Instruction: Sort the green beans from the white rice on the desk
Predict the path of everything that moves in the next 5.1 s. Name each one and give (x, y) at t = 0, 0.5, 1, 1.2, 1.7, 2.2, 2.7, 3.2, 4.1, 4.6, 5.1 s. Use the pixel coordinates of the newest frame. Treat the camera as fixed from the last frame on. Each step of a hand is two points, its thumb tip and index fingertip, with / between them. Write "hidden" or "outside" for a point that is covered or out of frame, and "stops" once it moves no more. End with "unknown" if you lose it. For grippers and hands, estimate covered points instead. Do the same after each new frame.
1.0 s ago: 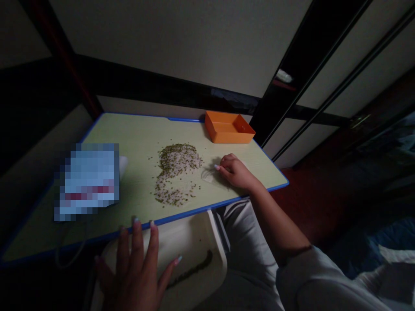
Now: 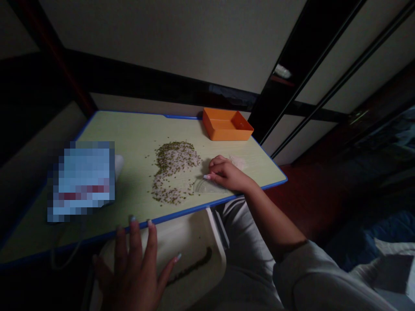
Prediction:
clear plastic protractor: (205, 185) (201, 184) (200, 185) (202, 183) (200, 184) (201, 184) (199, 186) (200, 183) (197, 184) (200, 187) (198, 188)
right hand: (203, 178)/(214, 182) (199, 178)/(210, 183) (198, 180)/(210, 184) (200, 176)/(211, 182) (198, 177)/(210, 183) (198, 179)/(211, 183) (197, 180)/(209, 184) (198, 177)/(210, 182) (193, 179)/(203, 181) (196, 181)/(205, 183) (194, 183)/(205, 184)

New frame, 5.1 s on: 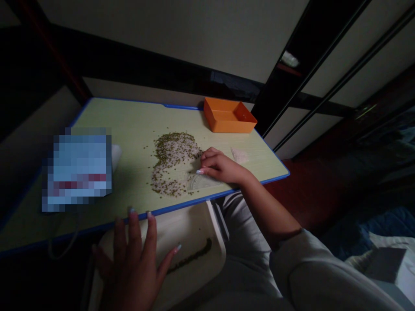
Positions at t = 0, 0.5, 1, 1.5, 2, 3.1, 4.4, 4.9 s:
clear plastic protractor: (198, 181) (199, 180) (199, 182) (198, 184) (198, 177) (198, 187) (214, 166) (209, 166)
right hand: (194, 175)/(205, 177) (196, 174)/(208, 177) (196, 177)/(207, 179) (195, 177)/(207, 180) (196, 172)/(209, 176) (195, 180)/(208, 182) (225, 151)/(223, 168) (212, 158)/(215, 167)

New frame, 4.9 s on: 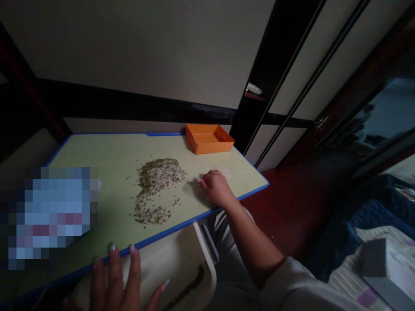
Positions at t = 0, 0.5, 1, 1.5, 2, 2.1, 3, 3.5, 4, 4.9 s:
clear plastic protractor: (195, 187) (175, 190) (182, 200) (196, 196) (199, 199) (199, 201) (197, 201) stops
right hand: (197, 180)/(201, 188) (174, 180)/(180, 184) (179, 191)/(186, 194) (196, 189)/(201, 192) (198, 193)/(204, 197) (198, 195)/(205, 199) (197, 193)/(203, 199) stops

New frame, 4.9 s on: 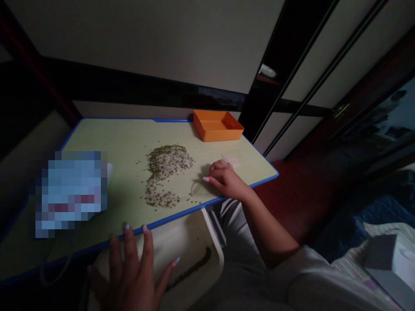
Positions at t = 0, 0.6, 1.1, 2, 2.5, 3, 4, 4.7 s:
clear plastic protractor: (202, 187) (199, 185) (202, 186) (200, 190) (198, 192) (208, 190) (200, 193) (196, 195)
right hand: (203, 181)/(208, 185) (200, 179)/(206, 184) (202, 179)/(208, 184) (198, 184)/(207, 188) (196, 186)/(206, 191) (208, 182)/(216, 189) (201, 186)/(207, 191) (197, 188)/(206, 194)

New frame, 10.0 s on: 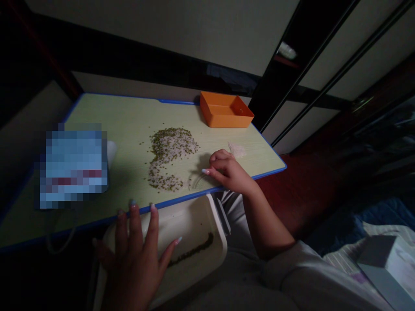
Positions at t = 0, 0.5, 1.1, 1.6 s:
right hand: (202, 173)/(212, 180) (205, 170)/(212, 179) (205, 168)/(210, 176) (207, 164)/(210, 173)

